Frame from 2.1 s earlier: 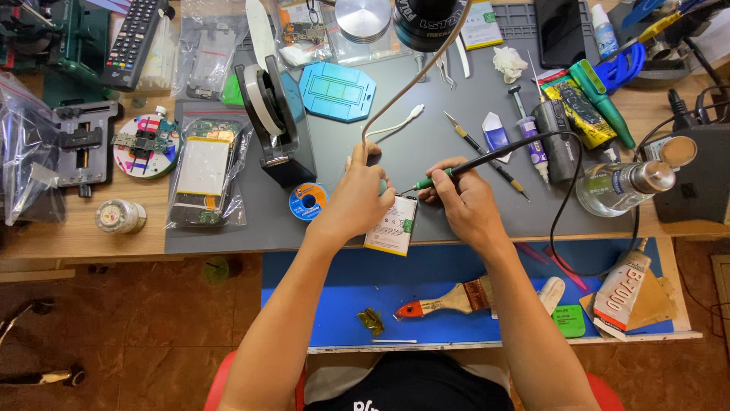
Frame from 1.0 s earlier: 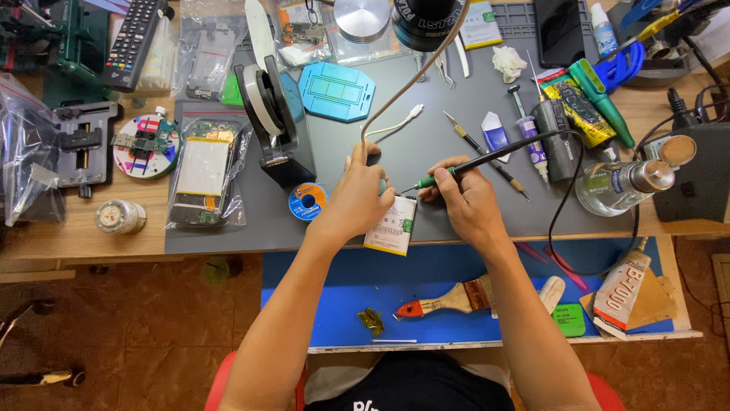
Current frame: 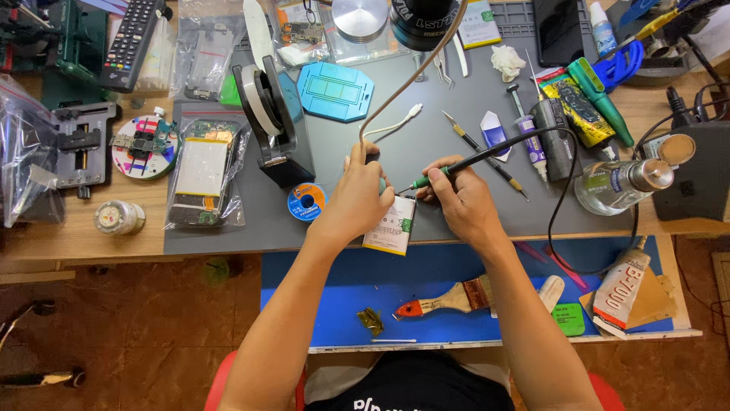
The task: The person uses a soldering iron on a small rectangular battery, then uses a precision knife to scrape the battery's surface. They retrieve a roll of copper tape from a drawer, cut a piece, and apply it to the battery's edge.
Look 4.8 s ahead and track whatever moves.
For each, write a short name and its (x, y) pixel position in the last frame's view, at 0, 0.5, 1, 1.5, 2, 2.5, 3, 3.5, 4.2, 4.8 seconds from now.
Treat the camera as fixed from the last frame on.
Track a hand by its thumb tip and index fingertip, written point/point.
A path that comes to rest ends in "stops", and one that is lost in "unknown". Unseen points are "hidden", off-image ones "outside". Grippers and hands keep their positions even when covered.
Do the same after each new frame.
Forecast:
black soldering iron with green grip: (457, 167) (455, 166) (455, 163) (460, 163) (464, 164) outside outside outside hidden hidden
black and gold precision knife: (485, 154) (485, 154) (485, 154) (485, 154) (485, 154) (485, 154) (485, 154) (485, 154) (478, 151) (565, 141)
small mint green disc: (381, 185) (382, 185) (381, 186) (378, 185) (377, 186) (373, 191) (382, 197) (388, 195) (370, 197) (365, 199)
left hand: (389, 193)/(384, 189) (389, 192)/(384, 189) (391, 195)/(384, 191) (390, 193)/(384, 191) (394, 195)/(383, 191) (393, 186)/(389, 187) (383, 180)/(380, 177) (386, 178)/(387, 179) (380, 202)/(377, 177) (375, 195)/(374, 191)
right hand: (430, 170)/(422, 174) (428, 168)/(422, 173) (430, 167)/(424, 172) (435, 164)/(427, 171) (441, 163)/(430, 170) outside outside outside (465, 150)/(480, 146) (531, 162)/(525, 144)

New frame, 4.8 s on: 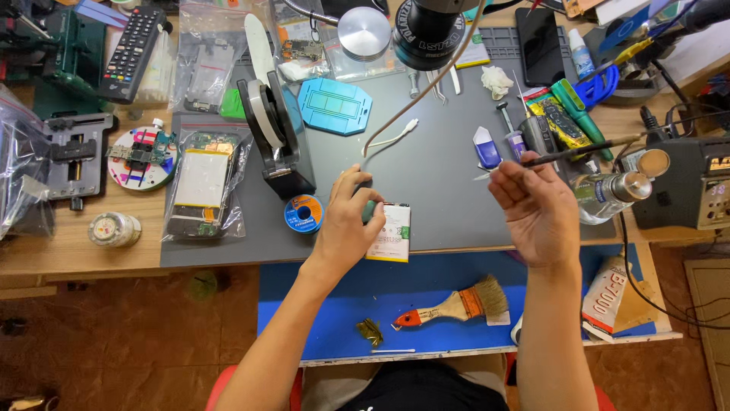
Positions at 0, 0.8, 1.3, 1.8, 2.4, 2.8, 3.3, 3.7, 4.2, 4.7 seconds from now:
black and gold precision knife: (561, 155) (479, 177) (473, 176) (476, 175) (470, 174) (456, 169) (455, 169) (481, 187) (448, 229) (446, 229)
small mint green disc: (370, 210) hidden hidden (371, 182) hidden hidden hidden hidden hidden hidden
left hand: (379, 206)/(378, 202) (373, 207)/(381, 183) (374, 204)/(390, 183) (387, 199)/(386, 196) (385, 192)/(384, 194) stops
right hand: (530, 175)/(524, 157) (442, 178)/(441, 181) (437, 177)/(429, 187) (445, 176)/(437, 183) (427, 183)/(427, 187) (416, 181)/(415, 187) (415, 182)/(414, 188) (438, 181)/(435, 182) (414, 206)/(411, 200) (410, 204)/(409, 199)

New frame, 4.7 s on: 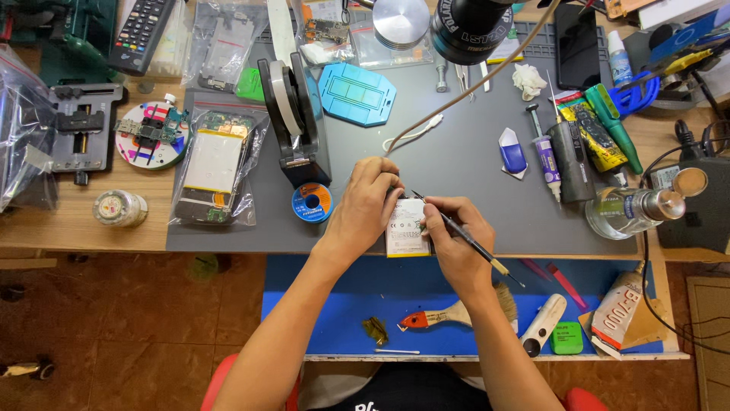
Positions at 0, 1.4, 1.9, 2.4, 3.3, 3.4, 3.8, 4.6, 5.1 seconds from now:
black and gold precision knife: (465, 236) (461, 135) stops
right hand: (429, 207)/(428, 202) (433, 164)/(424, 169) (427, 167)/(419, 175) (424, 168)/(417, 177) (424, 167)/(417, 175) (423, 167)/(417, 174) (425, 165)/(418, 172) (425, 167)/(418, 178) (425, 170)/(418, 179)

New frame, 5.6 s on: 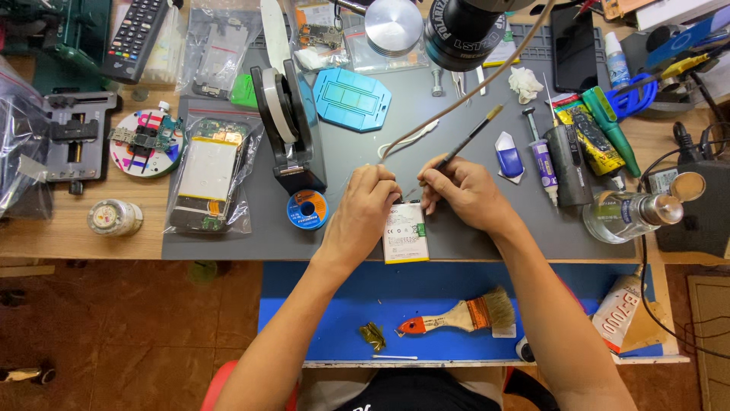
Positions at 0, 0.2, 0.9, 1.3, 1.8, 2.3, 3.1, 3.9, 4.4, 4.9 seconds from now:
white rectangular battery with yellow edge: (405, 233) (405, 232) (396, 229) (381, 220) (382, 220) (379, 218) (381, 218) (392, 221) (399, 211) (398, 214)
black and gold precision knife: (462, 145) (498, 151) (478, 179) stops
small mint green disc: hidden hidden (407, 191) (440, 222) hidden hidden (504, 165) (488, 168) stops
left hand: (395, 192)/(393, 194) (394, 190)/(399, 183) (399, 257)/(394, 222) (374, 243)/(391, 222) (388, 248)/(411, 229) (391, 255)/(412, 228) (390, 252)/(408, 222) (403, 221)/(393, 199) (382, 192)/(387, 173) (379, 193)/(386, 181)
right hand: (428, 173)/(419, 179) (453, 168)/(443, 173) (421, 198)/(402, 184) (428, 227)/(430, 214) (420, 214)/(425, 211) (419, 210)/(425, 209) (522, 149)/(521, 144) (426, 229)/(435, 201) (419, 194)/(411, 188) (422, 197)/(411, 189)

